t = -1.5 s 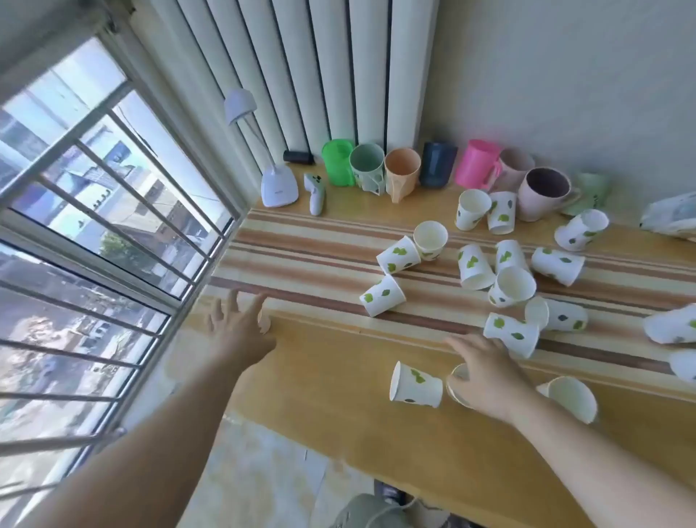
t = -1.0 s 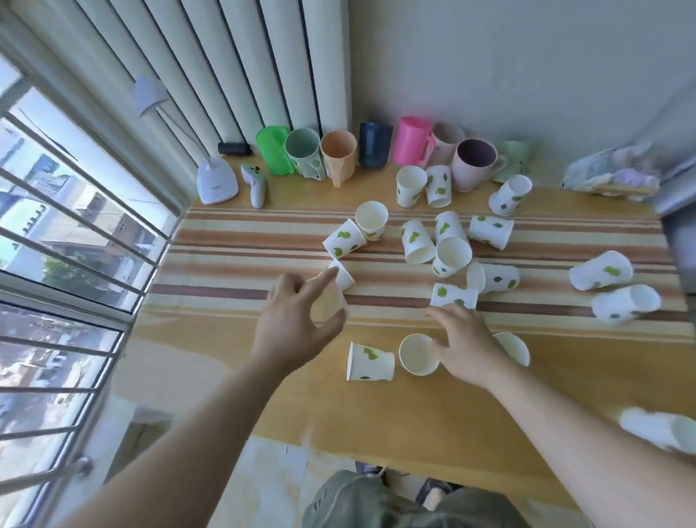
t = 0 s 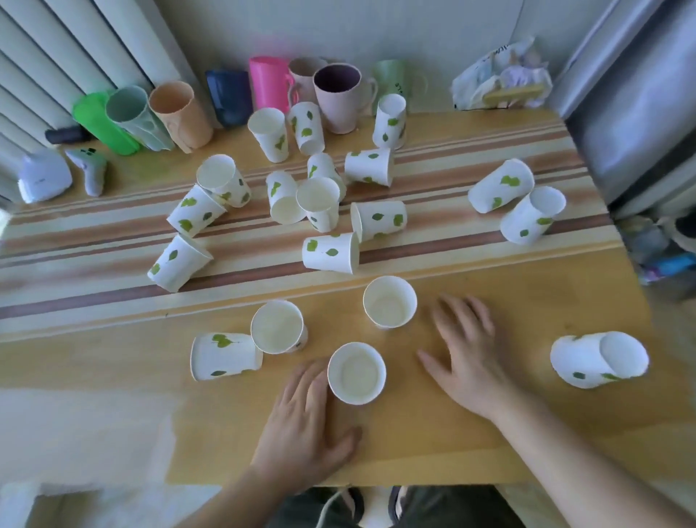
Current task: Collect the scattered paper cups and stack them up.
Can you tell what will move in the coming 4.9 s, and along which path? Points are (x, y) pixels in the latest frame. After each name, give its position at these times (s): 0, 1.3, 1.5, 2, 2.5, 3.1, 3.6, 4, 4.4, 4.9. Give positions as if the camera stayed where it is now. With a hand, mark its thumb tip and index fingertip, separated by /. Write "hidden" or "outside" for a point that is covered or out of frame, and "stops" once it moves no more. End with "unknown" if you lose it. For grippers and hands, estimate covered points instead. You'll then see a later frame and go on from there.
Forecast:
leaf-print paper cup (base of the stack): (357, 373) (370, 328) (362, 324) (356, 325) (360, 328) (346, 304) (333, 284) (333, 290) (328, 288) (335, 284)
leaf-print paper cup: (389, 303) (389, 303) (382, 301) (370, 330) (361, 322) hidden hidden hidden hidden hidden
leaf-print paper cup: (280, 327) (280, 327) (280, 327) (280, 327) (280, 327) (279, 324) (260, 293) (306, 288) (320, 282) hidden
leaf-print paper cup: (226, 356) (226, 356) (226, 356) (226, 356) (226, 356) (226, 356) (226, 356) (226, 356) (226, 356) (237, 302)
left hand: (356, 427)/(334, 367) (380, 365)/(363, 321) (374, 357)/(355, 318) (382, 356)/(362, 319) (336, 390)/(344, 388) (298, 339)/(278, 279) (270, 312)/(236, 247) (322, 301)/(296, 243) (269, 364)/(247, 291) (257, 323)/(223, 289)
right hand: (420, 358)/(432, 320) (408, 321)/(441, 255) (372, 317)/(366, 267) (358, 345)/(393, 261) (346, 361)/(351, 302) (331, 339)/(338, 283) (321, 318)/(332, 281) (318, 321)/(328, 282) (319, 322)/(331, 288) (319, 317)/(338, 264)

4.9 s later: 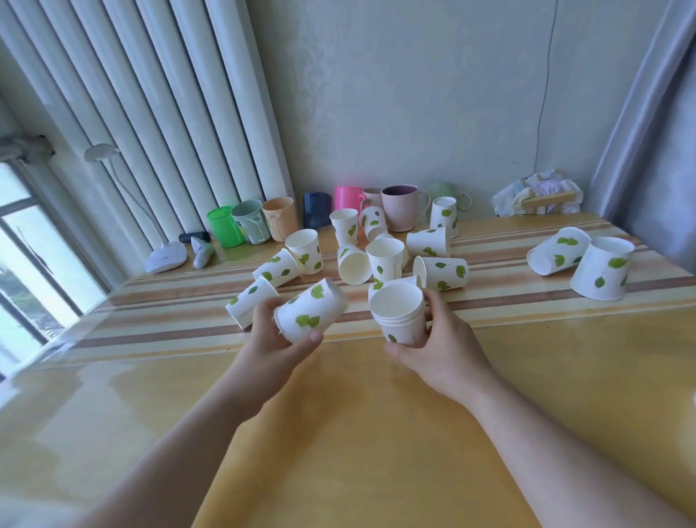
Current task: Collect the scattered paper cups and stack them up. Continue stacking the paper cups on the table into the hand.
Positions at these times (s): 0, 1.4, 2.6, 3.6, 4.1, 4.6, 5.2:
leaf-print paper cup (base of the stack): (401, 321) (403, 318) (307, 313) (314, 309) (317, 301) (322, 309) (323, 308)
leaf-print paper cup: (251, 303) (251, 303) (262, 259) hidden hidden hidden hidden
leaf-print paper cup: (391, 284) (391, 284) (391, 284) (392, 296) (396, 263) (370, 290) (364, 285)
left hand: (326, 332)/(298, 304) (344, 315)/(327, 285) (274, 269)/(258, 248) (329, 325)/(317, 294) (328, 328)/(304, 294) (330, 339)/(319, 294) (330, 338)/(326, 288)
right hand: (386, 346)/(407, 292) (390, 345)/(407, 296) (292, 335)/(310, 300) (380, 287)/(387, 254) (383, 294)/(408, 249) (358, 308)/(383, 242) (360, 312)/(383, 254)

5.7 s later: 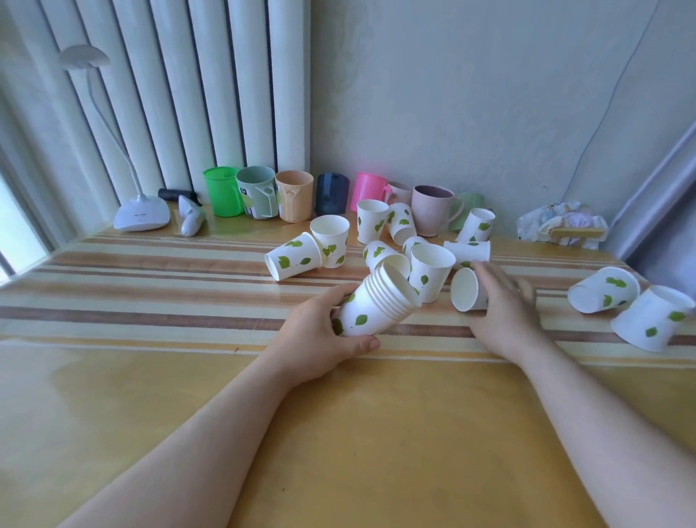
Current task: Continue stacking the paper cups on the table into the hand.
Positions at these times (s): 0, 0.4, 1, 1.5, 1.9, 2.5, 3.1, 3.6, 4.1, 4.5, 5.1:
leaf-print paper cup (base of the stack): (370, 305) (372, 307) (370, 309) (365, 308) (393, 305) (379, 299) (382, 309) (379, 294) (353, 284) (360, 283) (376, 289)
leaf-print paper cup: (474, 290) (496, 293) (433, 274) (414, 275) hidden hidden hidden hidden hidden hidden hidden
leaf-print paper cup: (294, 257) (294, 257) (294, 257) (294, 257) (294, 257) (319, 255) (369, 251) (381, 270) hidden hidden hidden
leaf-print paper cup: (430, 271) (430, 271) (430, 271) (430, 271) (430, 271) (430, 271) (430, 271) (430, 271) (430, 271) (428, 269) (436, 237)
left hand: (377, 345)/(368, 288) (378, 344)/(371, 289) (377, 347)/(371, 289) (383, 340)/(367, 284) (329, 281)/(323, 267) (336, 272)/(311, 261) (395, 284)/(369, 242) (397, 318)/(370, 273) (369, 311)/(350, 280) (366, 316)/(354, 281) (378, 323)/(372, 274)
right hand: (471, 315)/(470, 266) (474, 302)/(500, 277) (435, 272)/(437, 253) (390, 293)/(399, 268) (374, 319)/(402, 275) (368, 330)/(382, 302) (366, 325)/(381, 289) (364, 327)/(378, 298) (421, 301)/(432, 270) (402, 268)/(446, 241) (431, 242)/(435, 224)

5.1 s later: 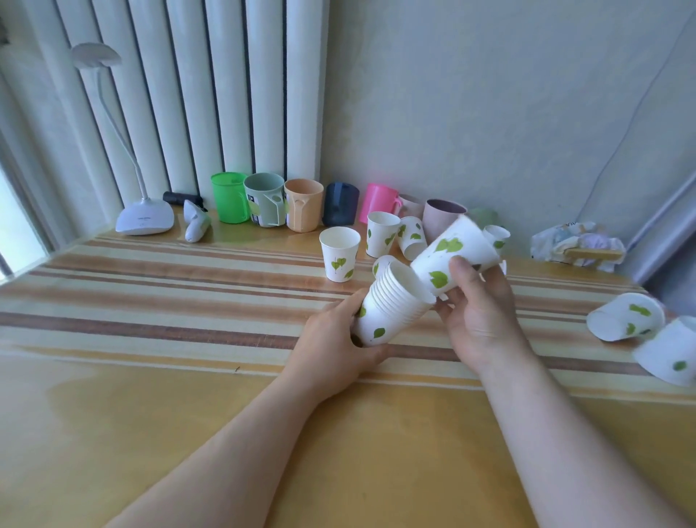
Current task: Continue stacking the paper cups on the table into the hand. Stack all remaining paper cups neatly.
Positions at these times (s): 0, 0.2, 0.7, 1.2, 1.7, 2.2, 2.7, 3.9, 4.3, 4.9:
leaf-print paper cup (base of the stack): (388, 308) (388, 310) (387, 305) (405, 307) (405, 301) (402, 299) (408, 310) (355, 292) (363, 293) (361, 295)
leaf-print paper cup: (455, 256) (440, 256) (408, 275) hidden hidden hidden hidden hidden hidden hidden
leaf-print paper cup: (339, 254) (339, 254) (339, 254) (339, 254) (345, 248) (390, 201) (405, 258) hidden hidden hidden
leaf-print paper cup: (384, 267) (384, 267) (384, 267) (384, 267) (384, 267) (384, 267) hidden (396, 280) (406, 301) (429, 290)
left hand: (389, 345)/(383, 291) (390, 345)/(383, 289) (391, 344)/(382, 304) (341, 326)/(351, 297) (386, 263)/(322, 247) (404, 205)/(389, 198) (429, 284)/(395, 259) (370, 324)/(348, 295) (371, 332)/(357, 297) (368, 333)/(357, 293)
right hand: (450, 262)/(452, 242) (428, 269)/(433, 240) (379, 323)/(397, 281) (384, 330)/(411, 304) (388, 332)/(413, 301) (387, 333)/(410, 300) (387, 330)/(412, 299) (378, 301)/(409, 274) (389, 321)/(416, 285) (419, 303)/(443, 285)

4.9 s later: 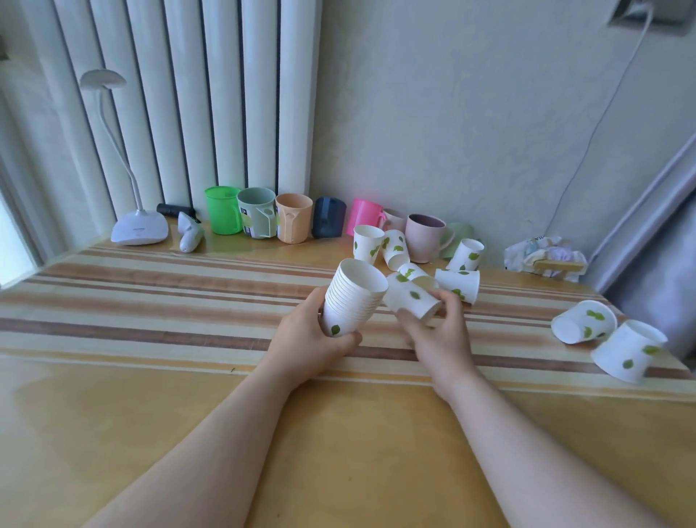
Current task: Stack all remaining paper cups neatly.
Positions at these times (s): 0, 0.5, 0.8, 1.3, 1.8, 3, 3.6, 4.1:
leaf-print paper cup (base of the stack): (349, 302) (364, 313) (364, 313) (363, 303) (360, 303) (348, 301) (354, 301) (355, 300)
leaf-print paper cup: (411, 297) (426, 283) (419, 284) hidden hidden hidden hidden hidden
leaf-print paper cup: (418, 275) (418, 275) (418, 275) (418, 275) (414, 284) (399, 270) hidden hidden
left hand: (355, 335)/(345, 299) (359, 344)/(360, 297) (361, 346)/(355, 301) (358, 339)/(350, 300) (355, 336)/(346, 297) (344, 330)/(338, 293) (345, 334)/(344, 293) (346, 333)/(343, 292)
right hand: (401, 309)/(423, 293) (438, 284)/(439, 264) (413, 297)/(424, 264) (403, 297)/(440, 262) (410, 303)/(424, 280) (442, 246)/(411, 247) (449, 310)/(467, 278) (442, 306)/(456, 279)

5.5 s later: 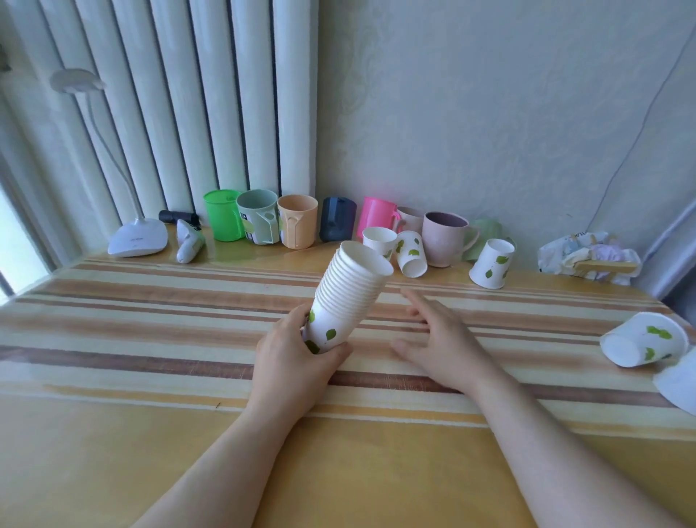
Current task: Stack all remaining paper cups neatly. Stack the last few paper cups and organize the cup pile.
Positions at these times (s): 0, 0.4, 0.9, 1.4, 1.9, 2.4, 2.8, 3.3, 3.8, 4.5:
leaf-print paper cup (base of the stack): (343, 302) (336, 297) (345, 301) (357, 311) (356, 314) (358, 305) (361, 304) (368, 311) (383, 327) (385, 320)
leaf-print paper cup: (378, 242) (378, 242) (400, 278) (434, 269) (413, 275) hidden hidden hidden hidden hidden
leaf-print paper cup: (410, 254) (410, 254) (410, 254) (410, 254) (410, 254) (408, 250) (424, 262) (499, 295) (473, 295) (431, 285)
left hand: (348, 343)/(329, 313) (346, 337)/(326, 317) (352, 342)/(332, 320) (350, 352)/(339, 309) (348, 354)/(337, 310) (349, 347)/(338, 309) (353, 348)/(341, 311) (356, 357)/(343, 314) (360, 367)/(356, 312) (380, 372)/(367, 322)
right hand: (391, 340)/(400, 289) (372, 284)/(394, 234) (392, 281)/(400, 285) (443, 272)/(436, 250) (429, 273)/(419, 258) (406, 252)/(430, 253) (405, 289)/(419, 275) (481, 292)/(488, 281) (446, 312)/(451, 285) (443, 316)/(453, 271)

